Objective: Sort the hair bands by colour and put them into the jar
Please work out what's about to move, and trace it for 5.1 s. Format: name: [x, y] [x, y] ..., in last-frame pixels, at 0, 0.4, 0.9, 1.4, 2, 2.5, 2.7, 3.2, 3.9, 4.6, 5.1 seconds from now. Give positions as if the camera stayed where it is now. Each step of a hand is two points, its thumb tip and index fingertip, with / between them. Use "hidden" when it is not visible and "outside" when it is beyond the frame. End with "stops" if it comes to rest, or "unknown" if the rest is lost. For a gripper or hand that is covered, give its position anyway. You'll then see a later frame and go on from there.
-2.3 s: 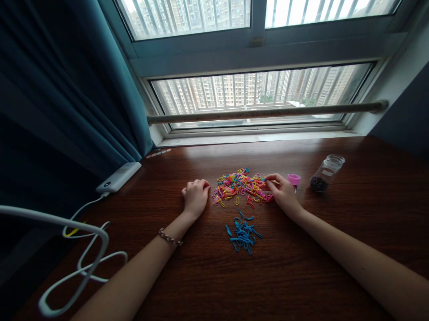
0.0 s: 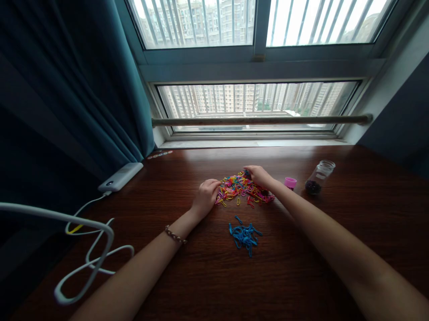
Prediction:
blue hair band: [247, 173] [248, 174] [245, 188] [252, 184] [242, 198] [247, 265] stops
left hand: [219, 188]/[223, 186] [216, 184]/[217, 182] [216, 184]/[218, 182] [223, 187]/[224, 185] [229, 192]/[230, 192] [219, 190]/[218, 189] [222, 192]/[222, 192] [219, 188]/[219, 189] [222, 196]/[223, 195] [220, 189]/[217, 185] [220, 189]/[218, 187]
right hand: [251, 174]/[243, 169] [250, 172]/[246, 173] [246, 193]/[244, 191] [252, 188]/[251, 188] [242, 200]/[241, 200] [243, 201]/[243, 203] [251, 175]/[248, 175] [247, 174]/[245, 175] [253, 182]/[249, 181] [254, 182]/[252, 179] [247, 208]/[243, 207]

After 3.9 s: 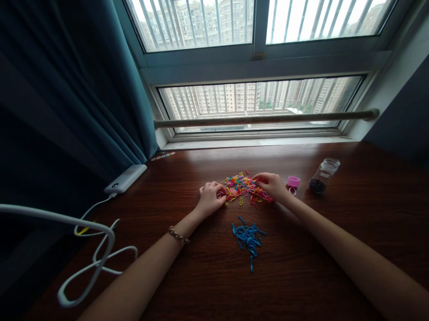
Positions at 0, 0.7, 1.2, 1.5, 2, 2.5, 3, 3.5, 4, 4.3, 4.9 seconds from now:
left hand: [225, 196]/[226, 195] [223, 189]/[220, 185] [223, 189]/[221, 188] [224, 189]/[223, 188] [242, 214]/[241, 206] [234, 197]/[235, 192] [231, 194]/[233, 189] [232, 196]/[234, 194] [234, 198]/[238, 189] [233, 197]/[235, 190] [221, 188]/[221, 187]
right hand: [256, 182]/[252, 181] [257, 182]/[255, 178] [250, 209]/[246, 207] [246, 211]/[245, 213] [242, 196]/[237, 191] [250, 188]/[250, 194] [246, 193]/[243, 193] [254, 181]/[250, 189] [245, 193]/[240, 189] [248, 189]/[243, 190] [254, 182]/[251, 179]

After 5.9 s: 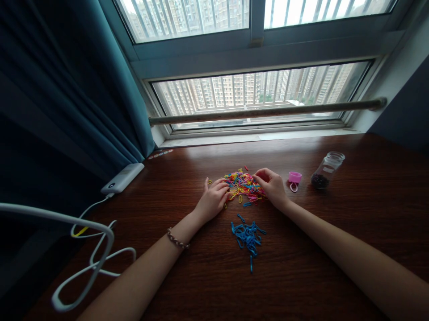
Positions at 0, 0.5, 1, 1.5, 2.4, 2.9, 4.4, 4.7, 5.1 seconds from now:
blue hair band: [247, 204] [247, 204] [246, 205] [243, 215] hidden hidden hidden hidden hidden
blue hair band: hidden hidden hidden hidden hidden hidden [183, 254] [184, 261] [186, 272]
left hand: [229, 193]/[233, 190] [221, 188]/[223, 187] [233, 200]/[236, 197] [227, 192]/[233, 187] [227, 194]/[233, 190] [229, 195]/[234, 190] [228, 191]/[229, 191] [244, 215]/[249, 213] [243, 209]/[245, 210]
right hand: [254, 175]/[255, 177] [247, 186]/[248, 186] [250, 205]/[248, 203] [247, 213]/[243, 213] [253, 188]/[247, 185] [254, 184]/[250, 182] [250, 184]/[251, 184] [257, 176]/[256, 177] [257, 185]/[257, 185]

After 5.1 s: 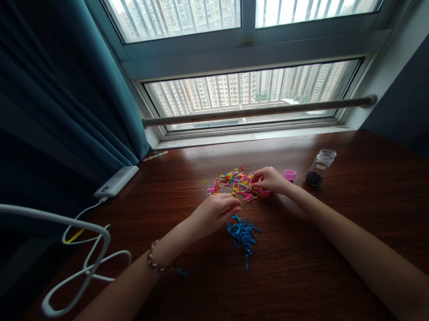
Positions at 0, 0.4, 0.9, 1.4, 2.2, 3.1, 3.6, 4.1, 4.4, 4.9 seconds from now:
blue hair band: [182, 273] [182, 273] [182, 273] [182, 273] [182, 273] [182, 273] [179, 273] [211, 256] [226, 248] [226, 248]
left hand: [237, 209]/[239, 209] [190, 274]/[197, 255] [189, 287]/[203, 267] [187, 289]/[198, 264] [211, 274]/[214, 278] [206, 224]/[217, 223] [207, 219]/[215, 218] [216, 207]/[219, 208] [225, 191]/[229, 188] [222, 181]/[225, 178]
right hand: [252, 185]/[252, 185] [255, 187]/[250, 186] [253, 180]/[251, 178] [255, 178]/[251, 176] [257, 177]/[254, 176] [197, 318]/[187, 288] [194, 320]/[187, 288] [214, 262]/[223, 260] [243, 182]/[243, 190] [257, 172]/[254, 175]

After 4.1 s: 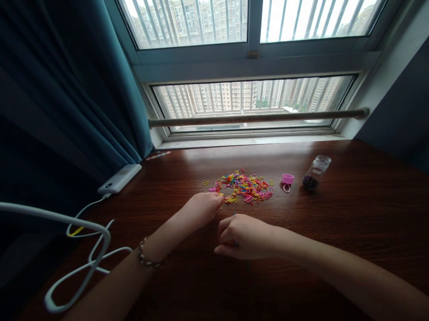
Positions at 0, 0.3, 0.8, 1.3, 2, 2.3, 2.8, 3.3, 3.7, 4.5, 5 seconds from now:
blue hair band: [213, 251] [227, 245] stops
left hand: [219, 205]/[221, 207] [227, 191]/[231, 188] [224, 181]/[227, 180] [222, 180]/[224, 180] [218, 176]/[222, 173] stops
right hand: [218, 254]/[226, 254] [245, 183]/[245, 190] [258, 174]/[254, 177] [257, 177]/[253, 174] [261, 171]/[257, 169] [260, 169]/[258, 169] [258, 170]/[257, 170] [256, 172]/[254, 171] [257, 170]/[256, 172] [252, 173]/[251, 174] [240, 187]/[240, 193]

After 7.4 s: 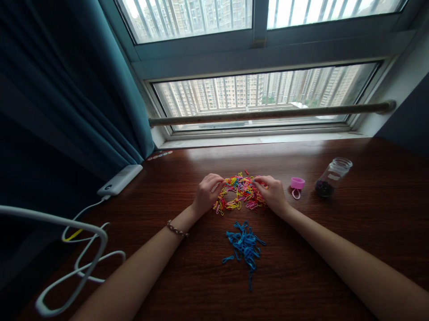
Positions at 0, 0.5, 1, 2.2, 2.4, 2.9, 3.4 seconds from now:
left hand: [225, 185]/[226, 185] [237, 198]/[239, 197] [234, 191]/[239, 187] [226, 184]/[226, 182] [230, 185]/[231, 184] [258, 243]/[259, 240] [231, 190]/[237, 184]
right hand: [255, 182]/[252, 182] [254, 183]/[252, 182] [242, 224]/[232, 229] [253, 185]/[250, 184] [255, 182]/[251, 182] [263, 177]/[256, 176] [235, 234]/[231, 234]

